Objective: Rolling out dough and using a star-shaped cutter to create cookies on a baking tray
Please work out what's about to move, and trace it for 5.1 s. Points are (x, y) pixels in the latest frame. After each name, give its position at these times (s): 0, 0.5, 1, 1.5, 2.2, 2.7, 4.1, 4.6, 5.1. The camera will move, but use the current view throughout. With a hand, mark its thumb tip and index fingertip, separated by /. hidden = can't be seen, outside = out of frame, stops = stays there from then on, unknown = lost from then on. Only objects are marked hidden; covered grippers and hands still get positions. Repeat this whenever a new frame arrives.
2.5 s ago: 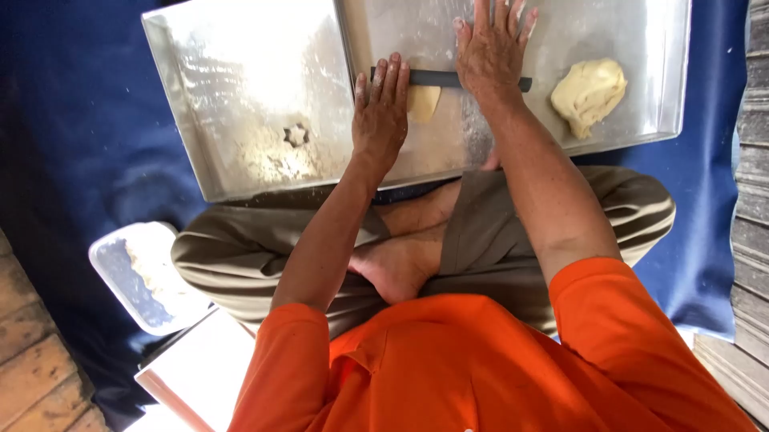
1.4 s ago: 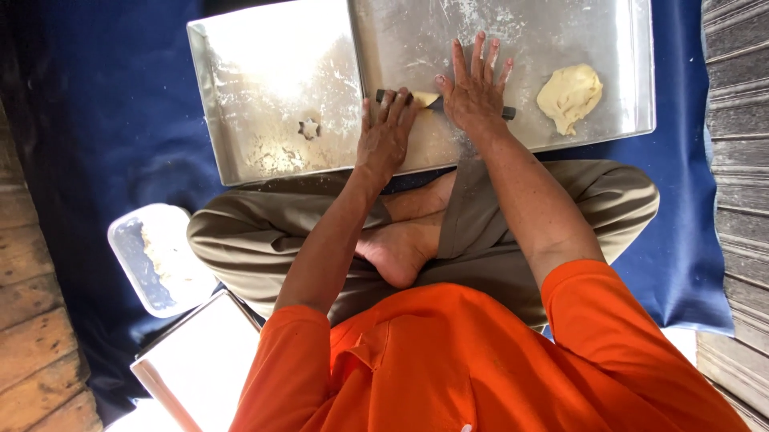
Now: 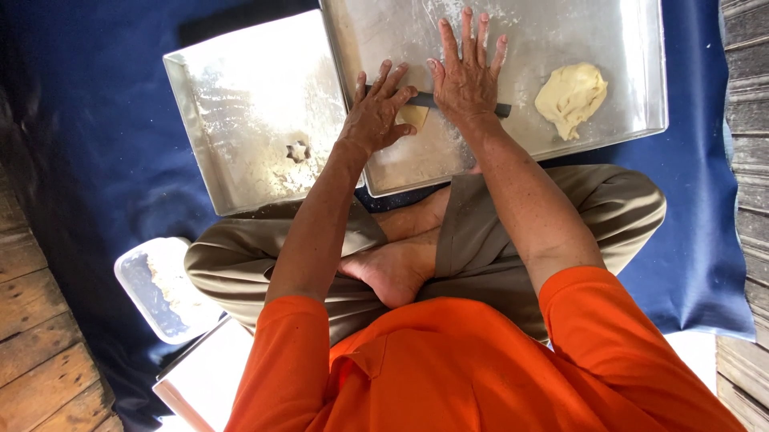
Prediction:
dark grey rolling pin: (436, 101) (437, 101) (434, 106) (434, 101) (434, 119) (432, 86) (449, 159) stops
left hand: (409, 132)/(413, 93) (410, 131)/(415, 91) (411, 128)/(414, 79) (413, 122)/(425, 81) (398, 153)/(390, 125) (391, 109)/(382, 68) (389, 111)/(395, 88) (403, 82)/(404, 89) (410, 89)/(411, 95)
right hand: (435, 61)/(445, 20) (435, 59)/(446, 20) (430, 73)/(443, 30) (439, 70)/(442, 28) (439, 114)/(457, 79) (436, 52)/(449, 11) (445, 93)/(436, 77) (438, 87)/(428, 74) (423, 97)/(426, 92)

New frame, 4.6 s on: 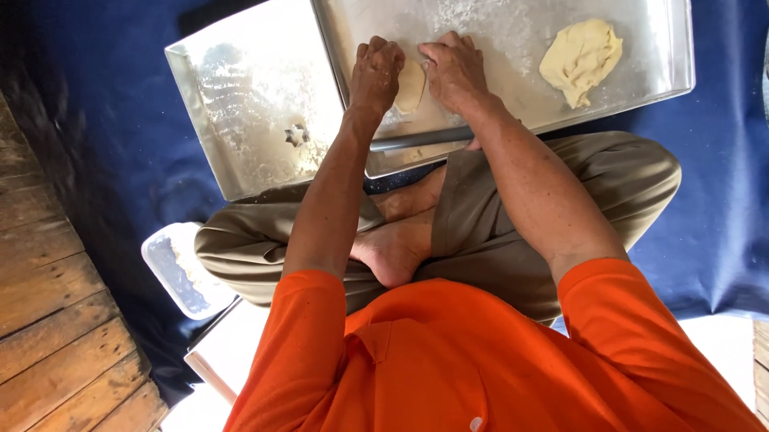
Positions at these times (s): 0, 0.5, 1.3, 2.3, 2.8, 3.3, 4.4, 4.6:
small piece of pale dough: (410, 86) (407, 88) (391, 80) (225, 117) (268, 127) stops
star-shaped metal cookie cutter: (297, 136) (297, 136) (297, 136) (319, 144) (323, 114) (313, 104) stops
left hand: (396, 60)/(397, 68) (400, 66)/(401, 72) (391, 81)/(395, 80) (255, 107)/(260, 103) (270, 127)/(267, 110) (305, 106)/(307, 100) (313, 103)/(309, 109) (315, 102)/(308, 109)
right hand: (431, 64)/(420, 50) (415, 75)/(418, 69) (408, 55)/(401, 51) (327, 156)/(313, 138) (336, 129)/(328, 100) (330, 112)/(313, 89) (326, 95)/(331, 94) (324, 97)/(329, 93)

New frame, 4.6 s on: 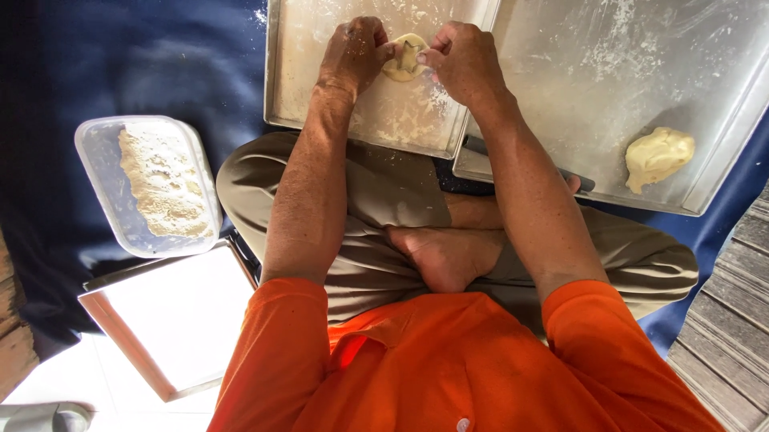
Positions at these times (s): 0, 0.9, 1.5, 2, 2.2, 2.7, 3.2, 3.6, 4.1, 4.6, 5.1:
small piece of pale dough: (405, 58) (405, 58) (405, 58) (405, 58) (405, 58) (407, 65) (412, 60) (403, 69) (414, 71) (410, 77) (407, 76)
star-shaped metal cookie cutter: (407, 55) (409, 66) (416, 67) (415, 72) (413, 58) (412, 60) (409, 58) (404, 61) (410, 65) (412, 59) (411, 55)
left hand: (394, 48)/(382, 50) (378, 47)/(383, 43) (407, 61)/(384, 5) (403, 63)/outside (424, 62)/(415, 42) (410, 63)/(411, 50) (408, 73)/(409, 37) (405, 76)/(409, 25) (406, 64)/(420, 42) (366, 73)/(359, 73) (404, 87)/(386, 61)
right hand: (423, 56)/(432, 56) (439, 56)/(437, 47) (426, 68)/(441, 58) (425, 72)/(441, 66) (425, 54)/(437, 42) (435, 48)/(425, 50) (428, 42)/(426, 41) (416, 52)/(411, 50) (427, 47)/(428, 47) (422, 43)/(429, 46) (420, 39)/(427, 42)

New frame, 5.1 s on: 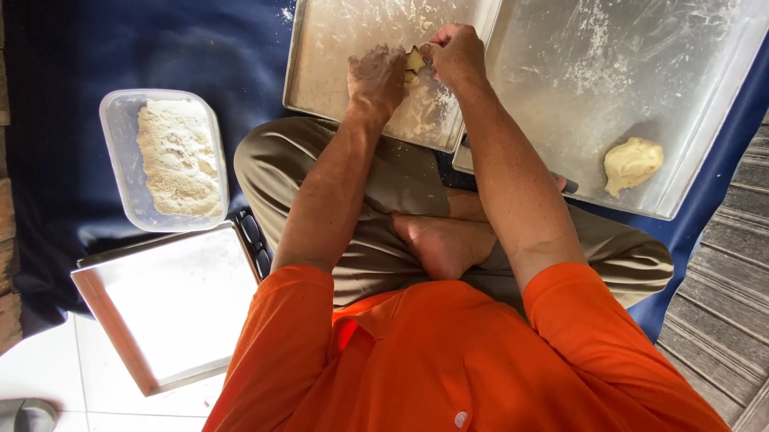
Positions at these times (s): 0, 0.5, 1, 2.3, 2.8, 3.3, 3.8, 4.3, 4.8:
small piece of pale dough: (408, 79) (383, 85) stops
star-shaped metal cookie cutter: (415, 59) (418, 57) (414, 58) (414, 61) (415, 59) (415, 60) (414, 59) (421, 50) (448, 76)
left hand: (404, 91)/(389, 65) (379, 71)/(366, 54) (376, 74)/(381, 40) (381, 79)/(383, 36) (383, 81)/(382, 33) (384, 80)/(383, 31) (384, 78)/(383, 31) (385, 80)/(385, 36) (399, 53)/(407, 41)
right hand: (423, 46)/(429, 50) (410, 77)/(423, 46) (417, 74)/(418, 50) (413, 74)/(418, 53) (414, 74)/(418, 51) (414, 74)/(420, 49) (413, 69)/(417, 50) (420, 60)/(420, 37) (441, 88)/(450, 62)

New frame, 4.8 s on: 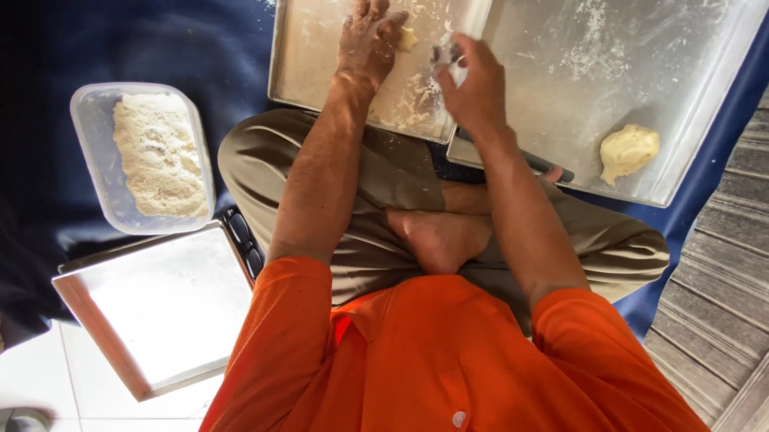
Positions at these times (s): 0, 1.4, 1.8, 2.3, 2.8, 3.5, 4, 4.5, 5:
star-shaped metal cookie cutter: (446, 55) (400, 55) stops
star-shaped dough cookie: (407, 40) (407, 40) (408, 48) (422, 36) (451, 79) outside outside outside outside
left hand: (395, 32)/(403, 18) (389, 20)/(401, 11) (386, 18)/(400, 5) (405, 19)/(406, 21) (431, 62)/(436, 59) outside outside outside outside
right hand: (439, 67)/(448, 38) (434, 46)/(415, 24) (414, 48)/(408, 43) (436, 39)/(437, 20) (463, 82)/(461, 67) (609, 11)/(616, 4) outside outside outside

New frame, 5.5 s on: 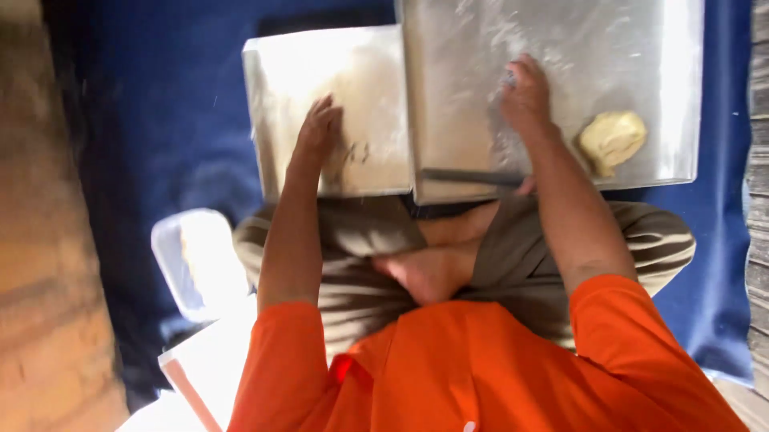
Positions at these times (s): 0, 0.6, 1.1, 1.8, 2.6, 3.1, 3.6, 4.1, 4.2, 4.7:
small piece of pale dough: (341, 160) (341, 160) (341, 160) (341, 160) (341, 160) (341, 160) (341, 160) (381, 97) (426, 95) (502, 120)
star-shaped metal cookie cutter: (357, 152) (357, 152) (357, 152) (357, 152) (357, 152) (357, 152) (357, 152) (357, 152) (364, 156) (394, 165)
left hand: (339, 119)/(342, 112) (330, 149)/(331, 144) (239, 185)/(242, 171) (222, 270)/(214, 267) (187, 221)/(189, 224) (323, 104)/(330, 102) (297, 130)/(299, 119) (341, 142)/(326, 120) (372, 153)/(352, 122) (374, 183)/(365, 150)
right hand: (503, 88)/(506, 69) (515, 134)/(511, 125) (517, 135)/(513, 129) (511, 131)/(506, 124) (511, 131)/(505, 123) (515, 128)/(511, 121) (410, 137)/(401, 133) (387, 103)/(382, 92) (421, 101)/(423, 89) (507, 119)/(510, 97)

